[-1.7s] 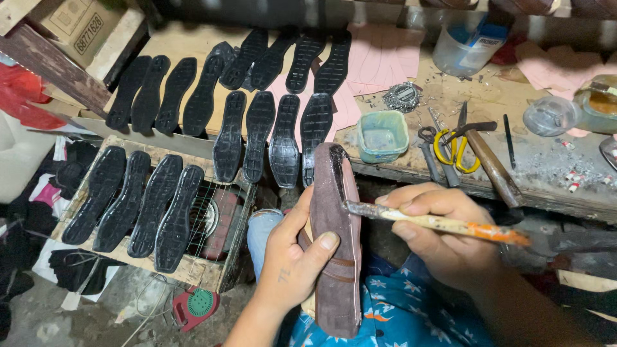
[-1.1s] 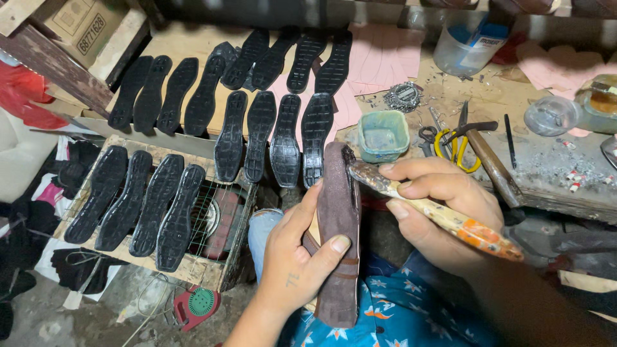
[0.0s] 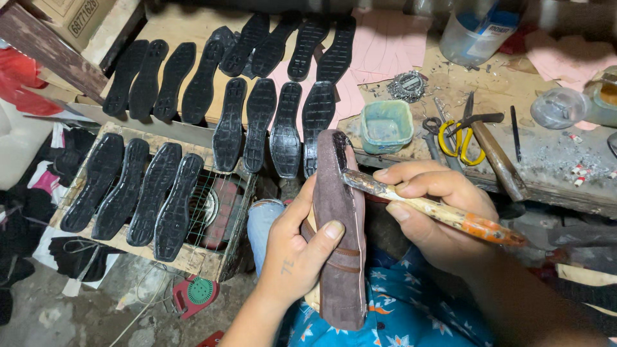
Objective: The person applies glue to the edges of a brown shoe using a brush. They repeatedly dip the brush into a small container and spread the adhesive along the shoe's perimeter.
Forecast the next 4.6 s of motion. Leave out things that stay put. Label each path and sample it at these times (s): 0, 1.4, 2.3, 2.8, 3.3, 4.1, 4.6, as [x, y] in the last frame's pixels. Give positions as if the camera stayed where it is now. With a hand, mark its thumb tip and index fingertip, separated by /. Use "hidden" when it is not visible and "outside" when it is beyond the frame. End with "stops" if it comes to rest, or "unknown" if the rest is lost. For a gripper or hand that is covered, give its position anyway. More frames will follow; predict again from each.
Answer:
brown suede shoe: [341, 229] [337, 231] [330, 225] [332, 227] [329, 238] [291, 258] [292, 240]
orange-tipped wooden glue brush: [434, 208] [425, 230] [425, 243] [430, 243] [434, 207] [387, 114] [415, 92]
left hand: [340, 226]/[328, 171] [323, 208]/[328, 174] [313, 202]/[316, 168] [316, 207]/[323, 172] [307, 209]/[327, 184] [252, 221]/[284, 208] [247, 218]/[297, 208]
right hand: [397, 209]/[407, 190] [388, 231]/[393, 215] [390, 251]/[394, 228] [396, 251]/[398, 234] [396, 212]/[402, 198] [376, 132]/[380, 121] [400, 100]/[407, 92]

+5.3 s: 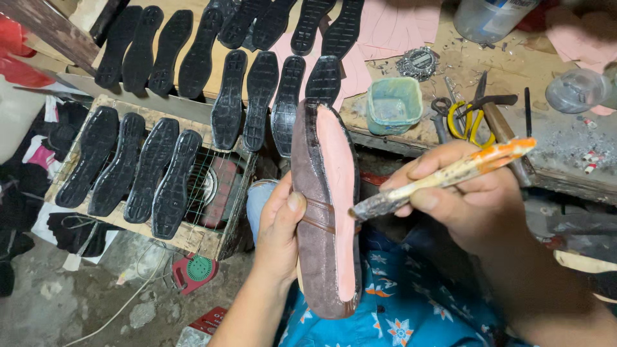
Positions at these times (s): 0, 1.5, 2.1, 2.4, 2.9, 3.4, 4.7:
brown suede shoe: [326, 208] [333, 205] [332, 201] [329, 198] [328, 196] [324, 191] [314, 181]
orange-tipped wooden glue brush: [443, 178] [453, 208] [448, 201] [440, 209] [439, 216] [445, 229] [422, 236]
left hand: [296, 197]/[319, 166] [314, 203]/[319, 160] [313, 196]/[317, 156] [309, 190]/[312, 154] [306, 185]/[311, 154] [302, 180]/[308, 154] [295, 177]/[290, 147]
right hand: [425, 194]/[423, 176] [414, 222]/[416, 198] [410, 212]/[418, 189] [406, 221]/[409, 199] [402, 228]/[406, 204] [402, 242]/[411, 217] [390, 231]/[406, 216]

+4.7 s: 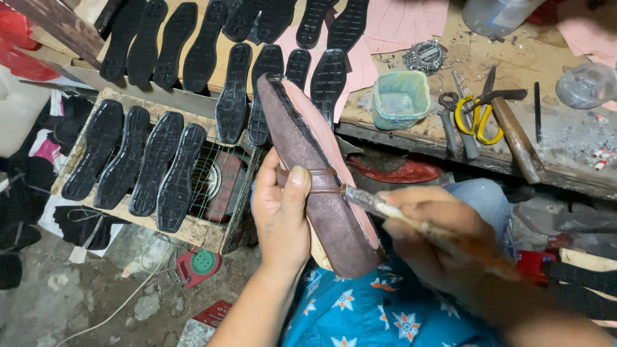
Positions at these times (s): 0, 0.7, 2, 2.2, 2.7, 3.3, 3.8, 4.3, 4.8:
orange-tipped wooden glue brush: [428, 231] [447, 211] [448, 238] [440, 228] [437, 233] [446, 244] [427, 232] [430, 242] [435, 254]
left hand: [300, 171]/[295, 141] [311, 177]/[311, 138] [307, 175]/[308, 141] [310, 174]/[311, 141] [305, 173]/[306, 140] [301, 167]/[305, 140] [303, 166]/[307, 139] [300, 164]/[306, 141] [293, 161]/[304, 144]
right hand: [396, 226]/[413, 211] [412, 223]/[421, 202] [404, 246]/[412, 223] [401, 236]/[411, 212] [399, 240]/[406, 217] [405, 252]/[409, 229] [393, 237]/[402, 214] [398, 246]/[404, 227] [403, 262]/[402, 243]

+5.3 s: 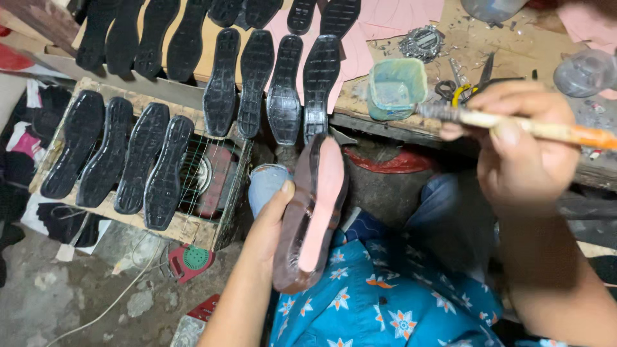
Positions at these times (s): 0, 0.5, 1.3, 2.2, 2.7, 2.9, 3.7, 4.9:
brown suede shoe: [312, 212] [274, 234] [275, 225] [319, 171] [315, 144] [317, 142] [319, 137] [327, 151]
orange-tipped wooden glue brush: [517, 125] [415, 77] [463, 58] [469, 192] [453, 212] [445, 203] [451, 194] [449, 223]
left hand: [287, 184]/[318, 188] [241, 227]/[262, 222] [264, 271]/[233, 224] [333, 222]/[289, 188] [336, 209]/[293, 186] [338, 210]/[298, 184] [344, 211]/[313, 182] [346, 207]/[313, 172]
right hand: [492, 130]/[491, 119] [404, 86]/[411, 77] [462, 52]/[456, 57] [468, 195]/[452, 185] [396, 217]/[404, 194] [393, 205]/[399, 182] [393, 197]/[400, 177] [387, 222]/[393, 198]

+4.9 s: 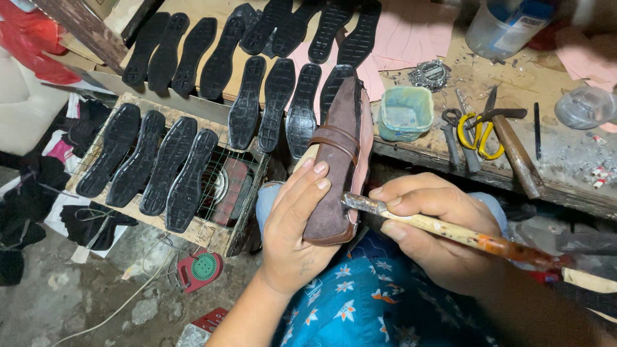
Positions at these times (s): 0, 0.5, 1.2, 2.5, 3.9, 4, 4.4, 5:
brown suede shoe: [339, 162] [342, 173] [349, 187] [345, 212] [350, 221] stops
orange-tipped wooden glue brush: [449, 231] [449, 248] [449, 240] [454, 233] [449, 234] stops
left hand: [355, 216]/[326, 179] [353, 224]/[324, 175] [361, 239]/[334, 174] [361, 253]/[338, 184] [356, 251]/[341, 189] [356, 250]/[341, 190] [352, 251]/[341, 192] [350, 250]/[341, 193]
right hand: [392, 229]/[398, 206] [391, 243]/[397, 221] [393, 239]/[399, 216] [396, 232]/[401, 212] [394, 235]/[400, 216] [395, 238]/[399, 220] [397, 230]/[400, 214] [403, 241]/[398, 222]

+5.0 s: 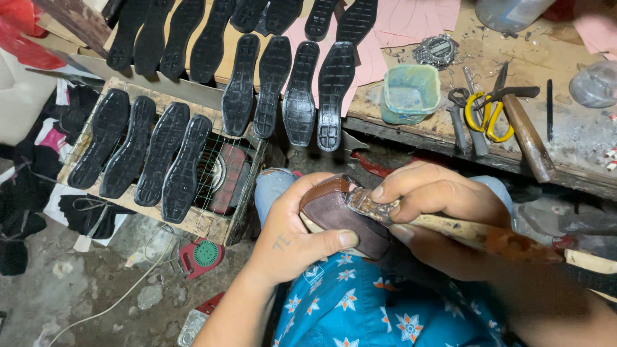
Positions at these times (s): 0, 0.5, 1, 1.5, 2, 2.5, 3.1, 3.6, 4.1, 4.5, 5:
brown suede shoe: [351, 216] [349, 215] [346, 212] [346, 203] [354, 185] [342, 169] [335, 167] stops
orange-tipped wooden glue brush: [455, 228] [456, 232] [491, 197] [452, 189] [496, 188] [470, 202] [460, 221] [464, 195] [479, 215] [470, 222] [466, 212]
left hand: [351, 241]/[341, 181] [348, 237]/[338, 181] [345, 240]/[331, 177] [357, 249]/[332, 179] [363, 244]/[327, 206] [357, 244]/[331, 223] [360, 245]/[325, 216] [354, 239]/[331, 217] [357, 237]/[331, 210] [357, 233]/[330, 202] [358, 231]/[329, 201]
right hand: [407, 233]/[402, 214] [407, 236]/[405, 225] [423, 213]/[429, 200] [411, 198]/[417, 185] [449, 198]/[453, 184] [411, 199]/[424, 183] [408, 216]/[417, 199] [409, 203]/[418, 186] [416, 224]/[422, 204] [409, 228]/[416, 208] [408, 217]/[413, 199]

